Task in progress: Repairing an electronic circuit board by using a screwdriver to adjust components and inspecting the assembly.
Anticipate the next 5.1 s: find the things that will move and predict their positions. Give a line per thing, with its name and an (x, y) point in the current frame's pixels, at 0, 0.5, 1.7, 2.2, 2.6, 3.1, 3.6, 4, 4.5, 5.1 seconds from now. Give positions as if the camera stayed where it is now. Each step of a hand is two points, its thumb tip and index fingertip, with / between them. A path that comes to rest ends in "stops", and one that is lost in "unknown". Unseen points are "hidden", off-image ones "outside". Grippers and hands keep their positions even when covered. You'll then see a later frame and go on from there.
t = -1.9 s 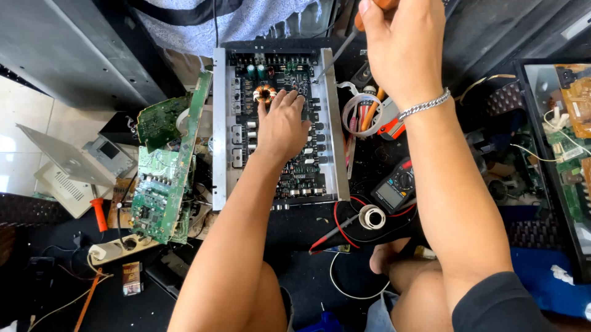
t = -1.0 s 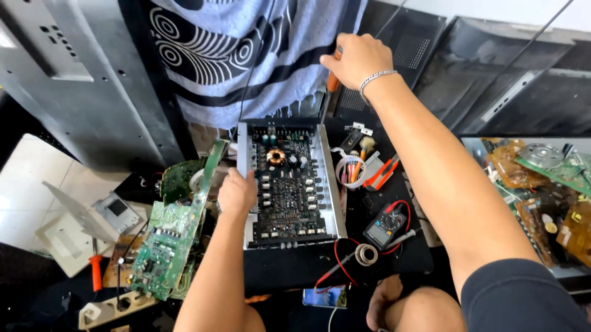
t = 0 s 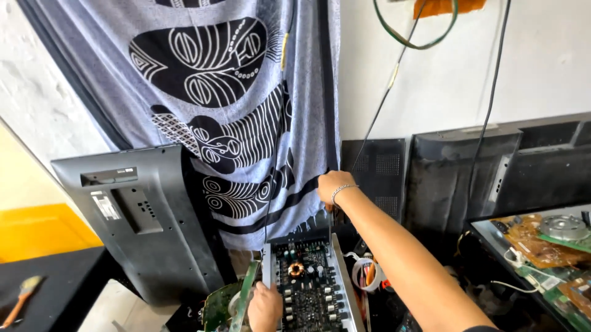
long orange-handled screwdriver: (331, 214) hidden (325, 225) (342, 201) (338, 201) (331, 200) (332, 210) (329, 208) (375, 211) (451, 259)
left hand: (275, 285)/(267, 291) (270, 278)/(262, 287) (271, 281)/(268, 289) (274, 283)/(265, 287) (271, 283)/(263, 288) (275, 285)/(268, 291) (276, 281)/(259, 276) (328, 260)/(322, 251) (324, 251)/(325, 254) (330, 243)/(326, 240)
right hand: (318, 189)/(325, 190) (301, 199)/(293, 187) (331, 214)/(328, 203) (326, 207)/(332, 208) (324, 213)/(329, 215) (317, 216)/(324, 217) (319, 226)/(325, 229) (319, 226)/(324, 232) (350, 222)/(359, 232) (457, 263)/(444, 254)

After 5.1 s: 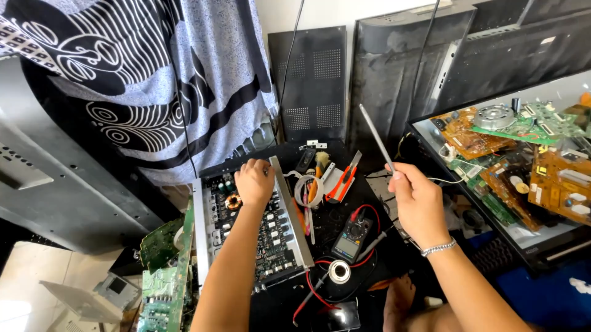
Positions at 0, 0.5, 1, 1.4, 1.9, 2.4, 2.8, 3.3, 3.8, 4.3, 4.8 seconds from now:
long orange-handled screwdriver: (394, 172) (398, 154) (387, 153) (344, 161) (263, 224) (282, 182) (286, 184) (282, 177) (280, 177) (254, 135) (252, 124)
left hand: (271, 170)/(266, 168) (303, 144)/(297, 138) (312, 165)/(297, 163) (311, 144)/(307, 153) (195, 193)/(220, 189) (221, 188)/(241, 198) (213, 222)/(204, 226) (211, 222)/(205, 226) stops
right hand: (400, 177)/(387, 169) (403, 158)/(394, 152) (394, 155)/(382, 148) (348, 163)/(342, 159) (289, 238)/(290, 231) (301, 182)/(314, 165) (300, 178)/(309, 165) (290, 176)/(298, 163) (289, 176)/(296, 165) (250, 110)/(253, 104) (240, 101)/(256, 102)

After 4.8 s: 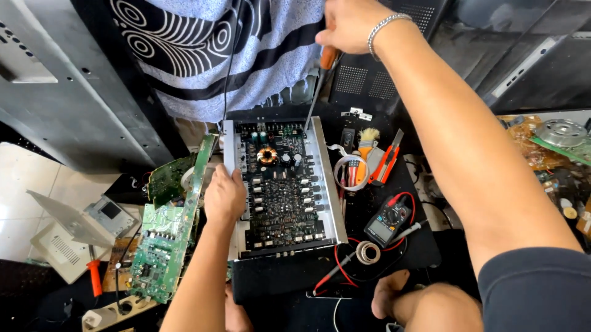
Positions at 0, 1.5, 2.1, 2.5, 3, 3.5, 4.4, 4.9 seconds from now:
long orange-handled screwdriver: (324, 70) (319, 74) (319, 75) (320, 76) (322, 67) (321, 81) (326, 52) (390, 150)
left hand: (236, 170)/(229, 176) (218, 169)/(208, 184) unknown
right hand: (320, 37)/(340, 44) (335, 28)/(319, 27) (415, 15)/(399, 29) (324, 3)/(313, 17) (339, 8)/(329, 28) outside (328, 14)/(334, 4) (412, 166)/(426, 165)

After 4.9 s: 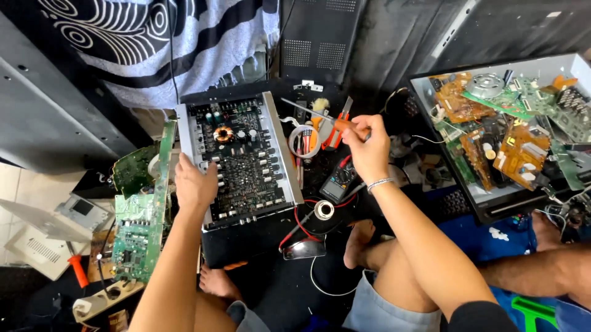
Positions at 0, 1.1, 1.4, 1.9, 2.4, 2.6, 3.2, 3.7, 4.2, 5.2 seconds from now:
long orange-handled screwdriver: (331, 120) (301, 165) stops
metal screwdriver shaft bit: hidden hidden hidden hidden hidden hidden (328, 135) (271, 91) (261, 99) (262, 101)
left hand: (215, 168)/(180, 156) (216, 171)/(184, 150) (216, 172)/(184, 150) (208, 172)/(183, 150) (211, 174)/(183, 149) (212, 174)/(184, 149) (213, 175)/(184, 150) (215, 174)/(183, 148) (214, 171)/(183, 146) (220, 129)/(206, 112)
right hand: (347, 132)/(358, 129) (319, 155)/(315, 152) (329, 150)/(323, 147) (312, 157)/(315, 156) (316, 148)/(321, 148) (316, 150)/(321, 149) (336, 133)/(332, 132) (276, 82)/(277, 83) (266, 86)/(267, 88) (256, 87)/(264, 82)

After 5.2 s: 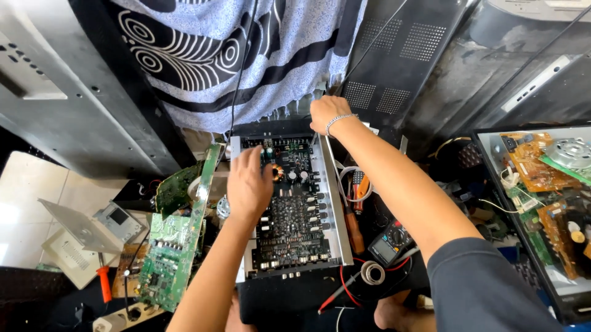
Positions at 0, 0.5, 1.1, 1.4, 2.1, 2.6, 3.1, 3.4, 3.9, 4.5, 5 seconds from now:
stars-and-stripes screwdriver handle: (357, 189) (357, 189) (357, 189) (357, 189) (357, 189) (361, 189) (406, 137) (355, 95) (333, 89) (323, 106) (323, 109)
metal screwdriver shaft bit: (315, 137) (313, 134) (312, 130) (315, 132) (314, 124) (312, 125) (316, 126) (315, 126) (316, 125) (316, 131) (316, 133)
left hand: (272, 166)/(260, 147) (320, 135)/(314, 134) (313, 134)/(312, 137) (315, 136)/(312, 138) (317, 136)/(312, 135) (317, 135)/(312, 136) (318, 137)/(313, 136) (317, 137)/(313, 137) stops
right hand: (311, 123)/(319, 119) (306, 112)/(317, 118) (308, 112)/(320, 123) (313, 119)/(321, 123) (370, 204)/(375, 207) (364, 209)/(373, 196) (401, 163)/(392, 142) (345, 99)/(351, 85) (320, 100)/(335, 73) (315, 94)/(330, 92) (312, 99)/(329, 94)

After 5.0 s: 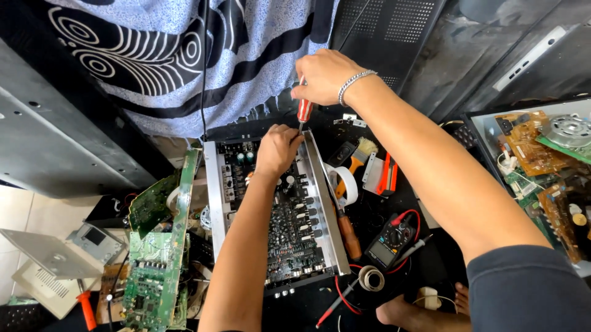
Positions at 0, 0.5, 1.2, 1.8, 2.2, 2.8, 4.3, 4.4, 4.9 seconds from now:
stars-and-stripes screwdriver handle: (305, 103) (306, 108) (306, 112) (298, 110) (303, 112) (336, 173) (365, 152) (349, 120) (314, 101)
metal screwdriver shaft bit: (300, 130) (302, 132) (301, 135) (299, 137) (302, 140) (310, 156) (326, 136) (312, 129) (302, 127)
left hand: (302, 135)/(297, 138) (302, 138)/(297, 138) (311, 129)/(295, 132) (308, 140)/(296, 138) (295, 149)/(291, 149) (293, 147)/(294, 144) (313, 135)/(307, 128) (309, 133)/(301, 130) (306, 134)/(300, 127)
right hand: (291, 94)/(310, 86) (297, 100)/(299, 94) (284, 88)/(304, 77) (290, 101)/(293, 85) (305, 116)/(305, 110) (340, 183)/(331, 178) (361, 156)/(351, 134) (355, 126)/(352, 103) (313, 107)/(307, 86)

